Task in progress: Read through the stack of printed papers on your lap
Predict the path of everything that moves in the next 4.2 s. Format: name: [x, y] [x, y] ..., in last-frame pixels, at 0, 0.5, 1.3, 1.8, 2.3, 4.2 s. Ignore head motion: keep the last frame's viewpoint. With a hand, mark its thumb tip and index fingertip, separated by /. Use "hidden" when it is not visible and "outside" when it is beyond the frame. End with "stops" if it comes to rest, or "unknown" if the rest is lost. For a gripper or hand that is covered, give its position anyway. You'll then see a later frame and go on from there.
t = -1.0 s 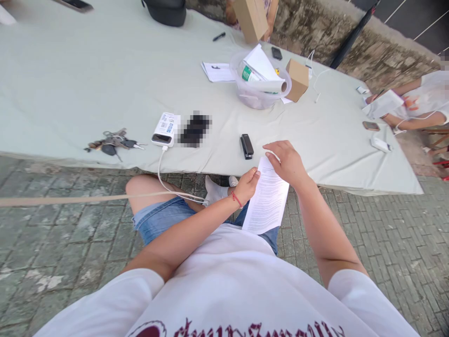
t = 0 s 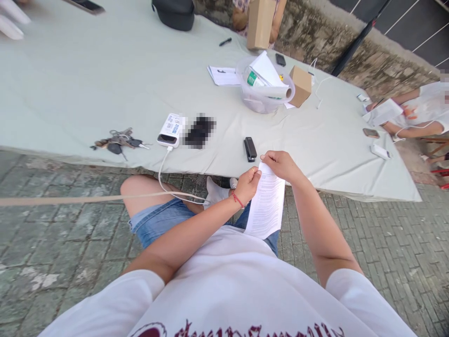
stack of printed papers: [267, 201] [265, 197] [263, 199] [264, 198] [266, 191] [264, 189]
left hand: [262, 170]/[263, 178] [252, 164]/[253, 165] [249, 166]/[248, 171] [249, 165]/[246, 168] [251, 170]/[248, 172] [246, 184]/[245, 189]
right hand: [262, 157]/[269, 167] [269, 162]/[268, 167] [263, 163]/[265, 169] [262, 165]/[263, 169] [262, 158]/[261, 163] [283, 187]/[280, 190]

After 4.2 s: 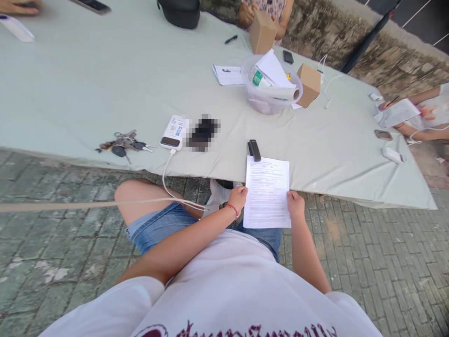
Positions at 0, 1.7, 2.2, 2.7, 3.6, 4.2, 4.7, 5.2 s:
stack of printed papers: [267, 193] [264, 195] [264, 196] [263, 195] [258, 199] [260, 200] [255, 196] [259, 197]
left hand: [249, 188]/[247, 194] [250, 187]/[247, 193] [248, 189]/[244, 196] [248, 189]/[247, 195] [243, 192]/[240, 197] [242, 192]/[238, 196] [238, 187]/[236, 193] [237, 196]/[236, 200]
right hand: [287, 191]/[284, 194] [262, 163]/[259, 157] [263, 171]/[251, 159] [260, 174]/[251, 161] [281, 203]/[283, 196] [276, 202]/[273, 197] [272, 205]/[269, 201] [276, 206]/[273, 205]

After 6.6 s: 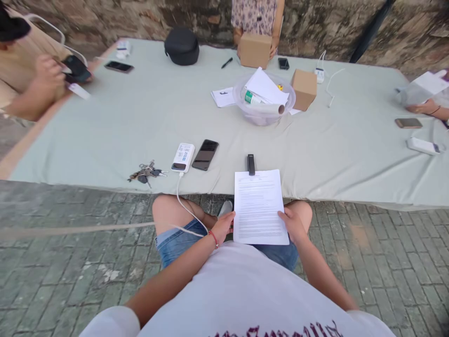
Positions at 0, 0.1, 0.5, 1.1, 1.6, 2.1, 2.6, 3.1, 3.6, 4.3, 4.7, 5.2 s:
left hand: [240, 211]/[242, 215] [238, 215]/[239, 219] [237, 217]/[230, 219] [237, 215]/[237, 216] [235, 214]/[236, 216] [234, 215]/[234, 216] [232, 218]/[234, 217] [233, 220]/[233, 217] [230, 216]/[229, 215] [226, 215]/[225, 215] [230, 216]/[224, 217] [227, 215]/[222, 207]

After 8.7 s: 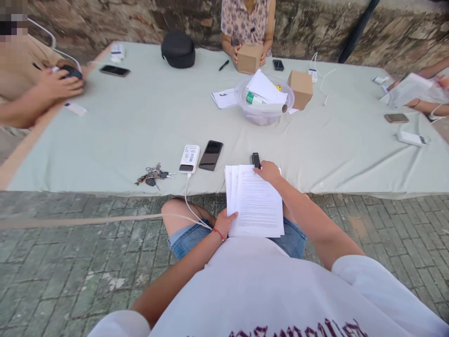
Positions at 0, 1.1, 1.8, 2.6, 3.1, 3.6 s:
stack of printed papers: [255, 200] [258, 200] [273, 157] [274, 166] [270, 199] [269, 202]
left hand: [241, 212]/[237, 209] [249, 207]/[245, 201] [253, 165]/[248, 153] [260, 169]/[257, 167] [252, 181]/[258, 182] [253, 184]/[254, 186]

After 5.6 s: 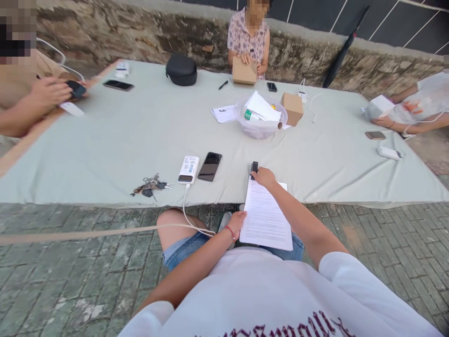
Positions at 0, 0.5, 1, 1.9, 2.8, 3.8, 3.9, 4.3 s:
stack of printed papers: [267, 214] [266, 214] [266, 213] [272, 224] [275, 220] stops
left hand: [251, 211]/[250, 216] [251, 212]/[249, 217] [251, 212]/[249, 217] [257, 221]/[256, 219] [255, 222]/[256, 221] unknown
right hand: [253, 172]/[257, 175] [262, 188]/[252, 177] [260, 189]/[251, 178] [295, 220]/[287, 220] [291, 231]/[290, 227] [299, 228]/[299, 225] [298, 226]/[298, 224] [296, 228]/[295, 225]

